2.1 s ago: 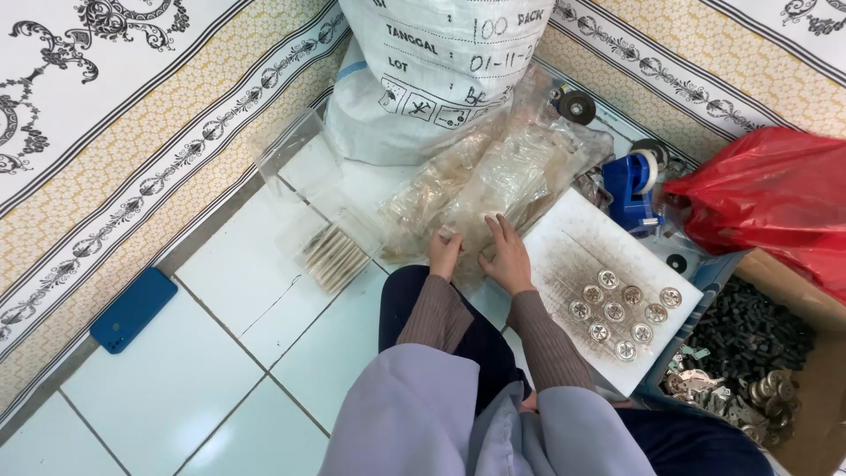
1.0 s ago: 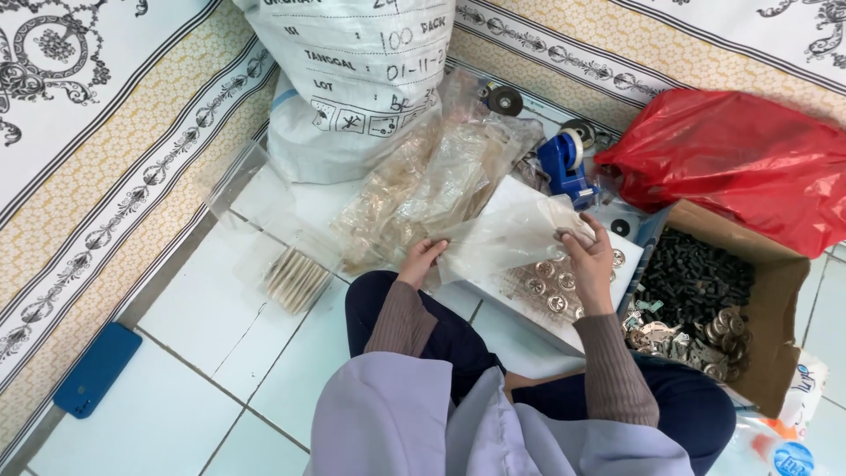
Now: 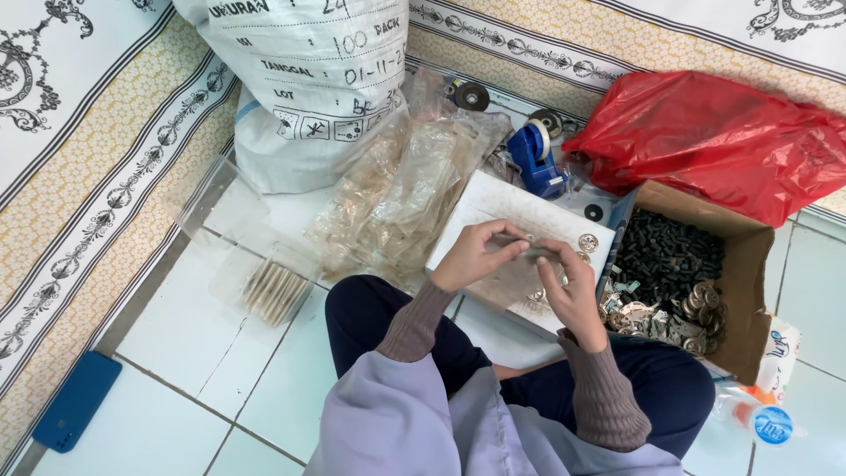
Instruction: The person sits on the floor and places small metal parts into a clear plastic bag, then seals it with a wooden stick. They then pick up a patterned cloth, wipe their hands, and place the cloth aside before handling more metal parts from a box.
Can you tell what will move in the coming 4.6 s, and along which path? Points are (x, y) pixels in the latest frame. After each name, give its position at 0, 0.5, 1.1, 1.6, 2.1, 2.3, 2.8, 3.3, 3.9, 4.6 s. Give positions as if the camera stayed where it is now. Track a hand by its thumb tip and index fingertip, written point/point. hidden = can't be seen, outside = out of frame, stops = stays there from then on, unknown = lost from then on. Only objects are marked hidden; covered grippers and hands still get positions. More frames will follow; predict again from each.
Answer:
clear plastic bag: (509, 271) (508, 269) (453, 231) (431, 212) (444, 208) (448, 210) (500, 227) (500, 226) (494, 230) (496, 240)
left hand: (529, 246)/(531, 240) (520, 249)/(522, 250) (448, 202)/(446, 198) (429, 198)/(426, 195) (445, 204)/(441, 200) (452, 204)/(448, 200) (508, 235)/(508, 231) (519, 251)/(511, 238) (508, 254)/(509, 251) (480, 249)/(488, 247)
right hand: (538, 257)/(531, 245) (535, 255)/(535, 251) (520, 259)/(524, 249) (482, 285)/(477, 285) (484, 286)/(485, 276) (481, 292)/(475, 284) (523, 237)/(507, 227) (509, 252)/(510, 245) (506, 261)/(511, 251) (522, 250)/(519, 245)

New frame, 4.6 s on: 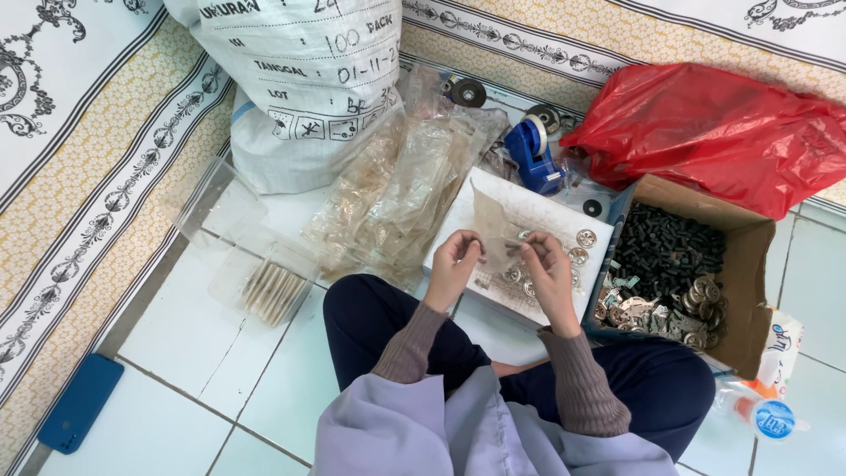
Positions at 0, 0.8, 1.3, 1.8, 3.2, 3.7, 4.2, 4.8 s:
clear plastic bag: (494, 235) (450, 167) (493, 236) (492, 240) (483, 236) (487, 232) (460, 219) (485, 239)
round silver metal disc: (512, 274) (506, 282) (538, 266) (516, 244) (440, 234) (450, 238) (446, 240) (443, 242)
round silver metal disc: (526, 237) (526, 237) (526, 237) hidden (568, 250) (531, 239) hidden hidden
round silver metal disc: (519, 254) (519, 254) hidden hidden hidden hidden (521, 242) (564, 243)
left hand: (478, 245)/(486, 242) (458, 190)/(461, 182) (518, 243)/(518, 238) (504, 232)/(504, 228) (532, 241)/(530, 237) (514, 227)/(516, 221) (463, 197)/(467, 190) (549, 239)/(550, 234)
right hand: (520, 245)/(517, 240) (497, 303)/(500, 284) (544, 269)/(547, 261) (517, 249)/(527, 234) (584, 254)/(594, 233) (561, 231)/(560, 217) (518, 251)/(520, 241) (566, 249)/(574, 241)

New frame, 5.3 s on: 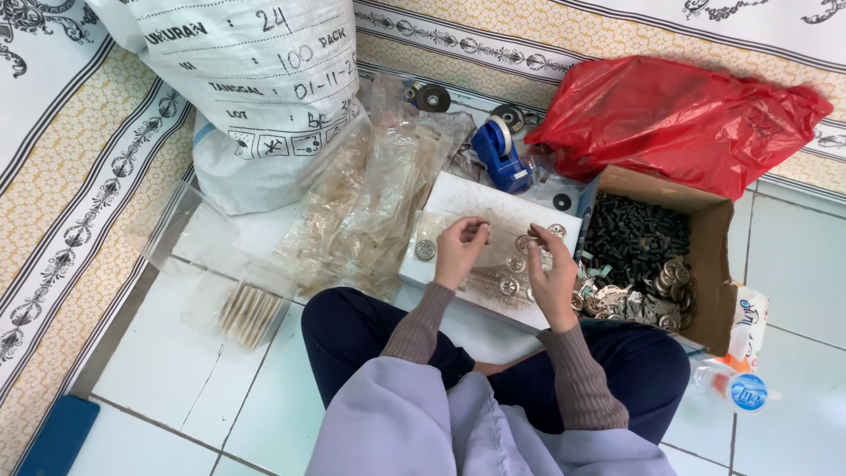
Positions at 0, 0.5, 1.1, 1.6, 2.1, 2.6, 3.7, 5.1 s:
clear plastic bag: (456, 238) (450, 227) (467, 244) (475, 238) (470, 225) (478, 243) (472, 232) (484, 240)
round silver metal disc: (509, 286) (500, 284) (549, 253) hidden hidden hidden hidden hidden
round silver metal disc: (516, 264) (516, 264) (516, 264) (516, 264) (505, 270) (502, 286) hidden hidden
left hand: (486, 228)/(488, 223) (457, 205)/(459, 200) (530, 246)/(528, 241) (491, 221)/(492, 216) (463, 205)/(466, 199) (515, 240)/(516, 235) (462, 216)/(465, 210) (502, 225)/(503, 221)
right hand: (533, 242)/(533, 224) (497, 294)/(499, 277) (559, 260)/(569, 235) (548, 245)/(554, 229) (503, 277)/(504, 263) (501, 298)/(504, 282) (525, 248)/(531, 230) (553, 235)/(550, 231)

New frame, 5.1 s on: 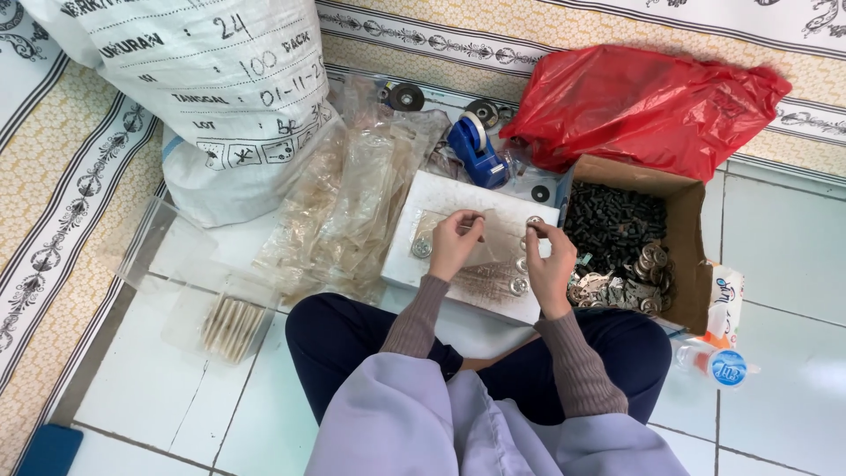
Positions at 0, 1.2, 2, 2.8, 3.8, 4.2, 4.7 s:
clear plastic bag: (465, 238) (461, 241) (457, 230) (479, 244) (479, 234) (468, 237) (440, 228)
round silver metal disc: (522, 264) hidden (524, 263) (549, 249) hidden hidden hidden
left hand: (481, 222)/(483, 218) (527, 245)/(529, 239) (449, 208)/(453, 201) (541, 235)/(540, 230) (486, 214)/(487, 210) (510, 221)/(510, 217) (418, 202)/(423, 199)
right hand: (532, 228)/(530, 224) (529, 286)/(528, 281) (519, 272)/(526, 255) (561, 255)/(560, 240) (552, 244)/(546, 241) (533, 235)/(531, 226) (521, 236)/(526, 218)

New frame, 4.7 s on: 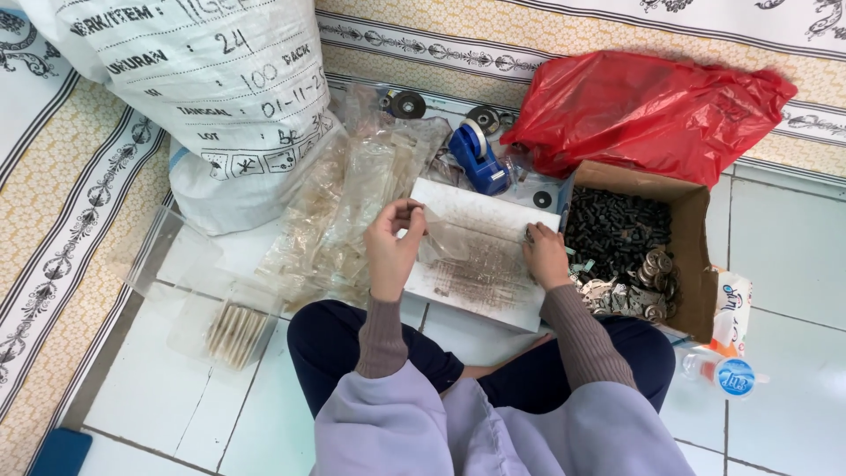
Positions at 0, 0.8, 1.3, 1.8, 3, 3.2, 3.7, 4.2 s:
clear plastic bag: (439, 238) (471, 249) (474, 230) (487, 227) (516, 190) (534, 185) (492, 193) (549, 198)
left hand: (417, 212)/(421, 209) (502, 229)/(504, 225) (460, 210)/(464, 205) (457, 214)/(460, 209) (505, 265)/(498, 264) (505, 265)/(499, 263) (505, 276)/(498, 254) (500, 271)/(491, 249)
right hand: (524, 243)/(529, 224) (555, 236)/(549, 232) (534, 245)/(530, 230) (487, 239)/(485, 259) (518, 261)/(520, 230) (524, 265)/(529, 233) (529, 261)/(527, 233) (536, 256)/(522, 250)

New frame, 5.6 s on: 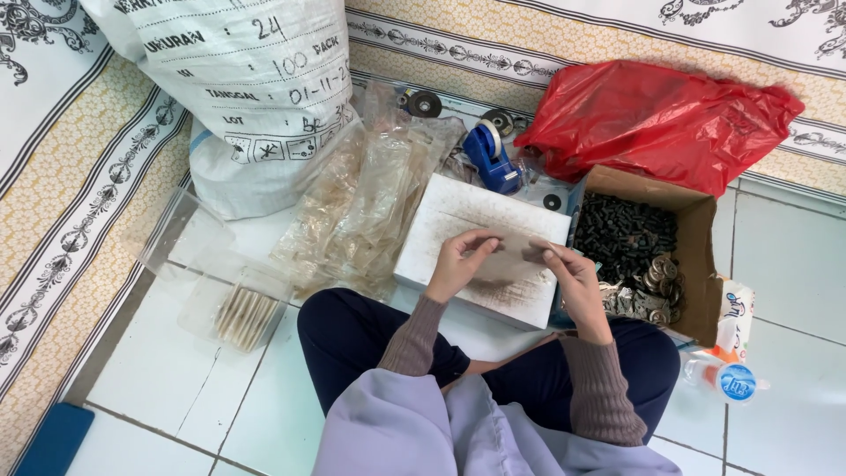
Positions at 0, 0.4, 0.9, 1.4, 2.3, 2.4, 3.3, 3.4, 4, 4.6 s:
left hand: (502, 242)/(507, 236) (498, 241)/(502, 234) (492, 236)/(497, 228) (481, 238)/(493, 238) (485, 233)/(491, 224) (483, 234)/(493, 230) (492, 245)/(492, 232) (485, 247)/(490, 241) (485, 251)/(490, 243) (478, 247)/(486, 250)
right hand: (546, 253)/(531, 242) (559, 245)/(535, 240) (530, 257)/(530, 236) (553, 246)/(541, 249) (544, 245)/(543, 242) (548, 242)/(544, 239) (540, 250)/(540, 236) (539, 250)/(538, 244) (532, 255)/(522, 251) (528, 255)/(521, 254)

